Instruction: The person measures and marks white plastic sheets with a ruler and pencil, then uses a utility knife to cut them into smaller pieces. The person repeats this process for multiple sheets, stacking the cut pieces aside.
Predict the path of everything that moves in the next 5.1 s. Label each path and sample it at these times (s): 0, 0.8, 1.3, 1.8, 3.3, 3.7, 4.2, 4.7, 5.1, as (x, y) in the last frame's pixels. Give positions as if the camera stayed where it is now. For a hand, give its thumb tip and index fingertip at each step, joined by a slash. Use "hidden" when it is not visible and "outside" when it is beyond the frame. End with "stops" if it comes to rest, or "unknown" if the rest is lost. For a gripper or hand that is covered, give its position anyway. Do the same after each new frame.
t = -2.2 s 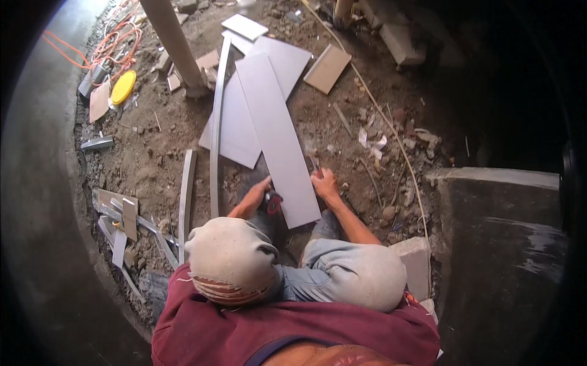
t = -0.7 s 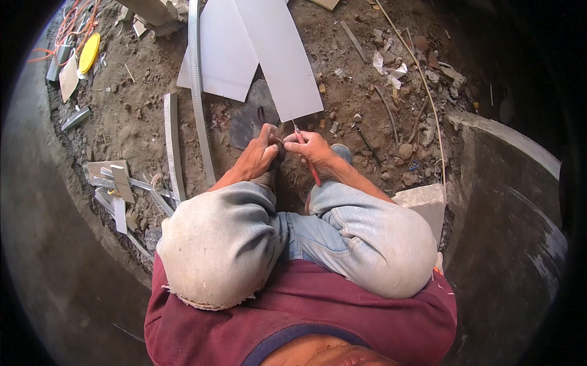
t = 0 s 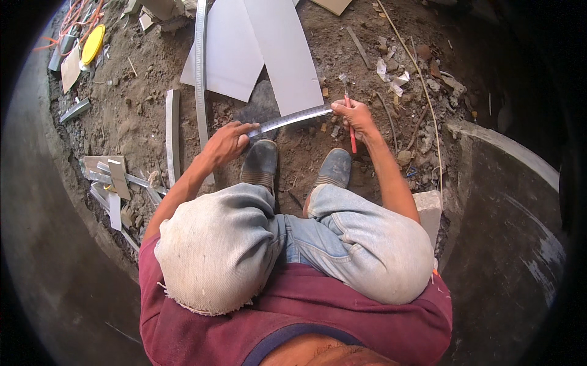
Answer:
red utility knife: (350, 119) (340, 124) (373, 109) (373, 122) stops
black pencil: hidden hidden hidden hidden (326, 78) (311, 76) (312, 76) (317, 74) (320, 80)
left hand: (240, 138)/(255, 126) (249, 134)/(259, 125) (244, 134)/(256, 122) (245, 131)/(256, 123) (246, 131)/(257, 126) stops
right hand: (335, 104)/(336, 106) (334, 119)/(342, 110) (363, 116)/(377, 105) (364, 143)/(369, 140) (315, 91)/(319, 73) (312, 89)/(316, 67) (305, 94)/(310, 76) (310, 77)/(310, 73) (315, 76)/(311, 82)

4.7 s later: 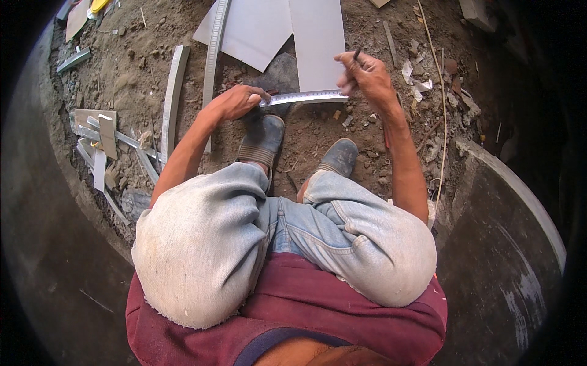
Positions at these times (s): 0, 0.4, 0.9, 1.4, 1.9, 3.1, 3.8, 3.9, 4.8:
long narrow white plastic panel: (317, 32) (317, 32) (317, 32) (317, 32) (317, 32) (344, 50) (332, 87) stops
tape measure: (254, 104) (256, 104) (254, 105) (254, 105) (254, 104) (212, 84) (228, 52) (223, 54) (224, 57)
black pencil: (353, 60) (350, 67) (337, 74) (337, 75) (336, 74) (386, 90) (386, 50) (356, 45) (329, 37)
left hand: (256, 98)/(267, 97) (256, 98)/(267, 99) (256, 97)/(266, 98) (255, 97)/(267, 99) (255, 97)/(267, 98) (213, 71)/(230, 70) (227, 41)/(235, 44) (220, 41)/(230, 44) (223, 42)/(231, 47)
right hand: (341, 61)/(338, 57) (342, 61)/(334, 66) (316, 88)/(318, 84) (317, 88)/(317, 85) (317, 87)/(317, 84) (378, 102)/(377, 106) (370, 46)/(368, 52) (346, 45)/(349, 46) (327, 50)/(330, 40)

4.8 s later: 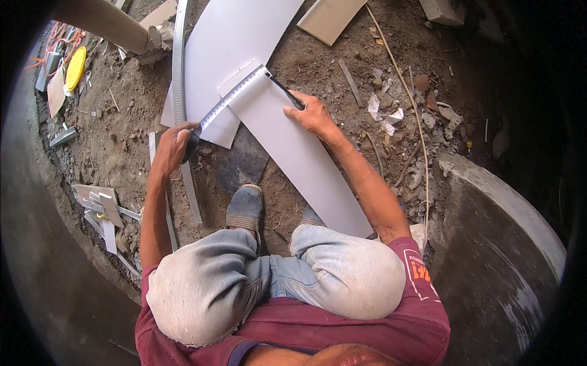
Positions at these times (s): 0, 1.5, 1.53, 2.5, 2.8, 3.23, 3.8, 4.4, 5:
tape measure: (191, 142) (189, 130) (190, 131) (190, 130) (187, 134) (189, 136) (198, 130) stops
black pencil: (286, 92) (281, 36) (286, 29) (260, 37) (243, 53) (237, 59) stops
left hand: (186, 130)/(196, 128) (184, 119)/(194, 118) (184, 119)/(193, 119) (187, 115)/(190, 123) (186, 117)/(189, 124) (188, 119)/(193, 126) (196, 122)/(193, 131) stops
right hand: (286, 109)/(289, 94) (279, 51)/(292, 63) (282, 43)/(293, 59) (241, 63)/(241, 61) (230, 79)/(229, 78) (228, 84)/(227, 83) stops

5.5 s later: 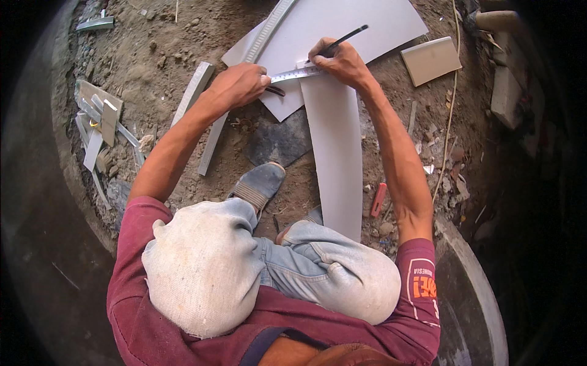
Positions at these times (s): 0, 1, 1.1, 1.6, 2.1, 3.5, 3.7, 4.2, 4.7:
long narrow white plastic panel: (336, 145) (363, 89) (358, 85) (349, 101) (363, 106) (446, 173) (431, 188) (331, 103) (319, 103)
tape measure: (260, 87) hidden hidden hidden (215, 92) stops
black pencil: (338, 43) (392, 87) (388, 78) (375, 119) (390, 159) (510, 186) (458, 153) (322, 61) (347, 186)
long metal channel straightedge: (249, 58) (249, 58) (249, 58) (256, 73) (328, 96) (224, 68) (221, 65) (206, 47) (311, 99)
left hand: (261, 79)/(254, 84) (210, 70)/(203, 55) (230, 72)/(220, 56) (272, 54)/(257, 36) (347, 49)/(327, 25) (258, 36)/(239, 0) (252, 38)/(237, 6) (232, 51)/(216, 21) (319, 53)/(301, 39)
right hand: (318, 55)/(317, 54) (383, 93)/(377, 104) (379, 84)/(374, 95) (367, 133)/(378, 126) (378, 155)/(390, 148) (513, 217)/(523, 192) (490, 166)/(490, 140) (337, 53)/(343, 52) (335, 193)/(333, 196)

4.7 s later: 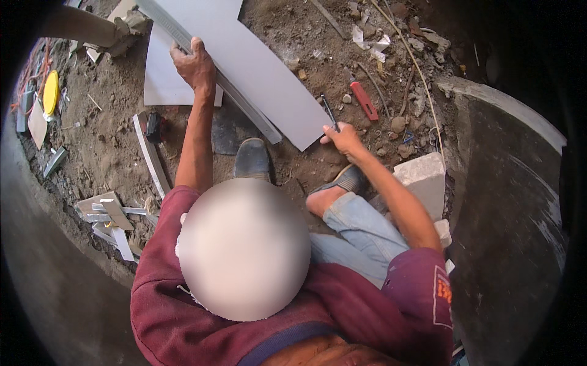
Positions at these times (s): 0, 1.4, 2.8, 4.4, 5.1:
long narrow white plastic panel: (249, 69) (244, 57) stops
black pencil: (330, 113) (335, 124) (331, 135) (327, 126) (329, 129)
long metal channel straightedge: (211, 69) (249, 45) (246, 42) (259, 52) (259, 54)
left hand: (198, 36)/(182, 39) (230, 8)/(198, 0) unknown
right hand: (324, 128)/(327, 131) (324, 137)/(326, 132) (326, 140)/(324, 134) (325, 135)/(320, 130) (328, 135)/(322, 130)

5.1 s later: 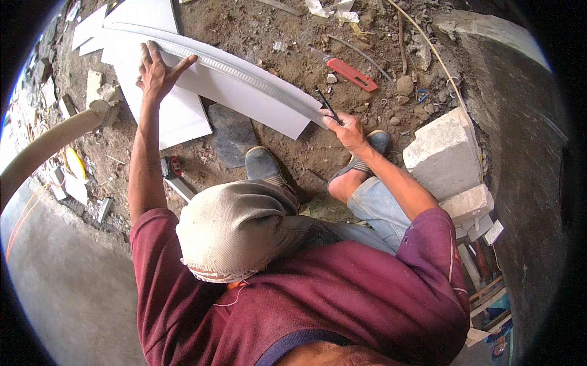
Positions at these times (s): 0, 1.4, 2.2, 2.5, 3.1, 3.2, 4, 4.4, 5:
red utility knife: (350, 74) (350, 74) (350, 74) (350, 74) (350, 74) (340, 63) (120, 23) (114, 28) (172, 39)
black pencil: (329, 108) (334, 104) (334, 104) (330, 104) (316, 157) stops
long metal channel straightedge: (223, 70) (214, 58) (220, 55) (223, 64) stops
left hand: (195, 62)/(151, 44) (205, 57)/(154, 41) (209, 57)/(157, 36) (204, 60)/(155, 40) (200, 63)/(148, 42) (206, 60)/(153, 37) (213, 63)/(158, 40) (212, 61)/(160, 37) (210, 57)/(159, 38)
right hand: (326, 119)/(321, 112) (329, 115)/(327, 110) (329, 115)/(328, 111) (326, 115)/(324, 109) (340, 81)/(354, 55) (347, 77)/(350, 52) (134, 25)/(144, 14) (126, 32)/(133, 23) (187, 51)/(195, 42)

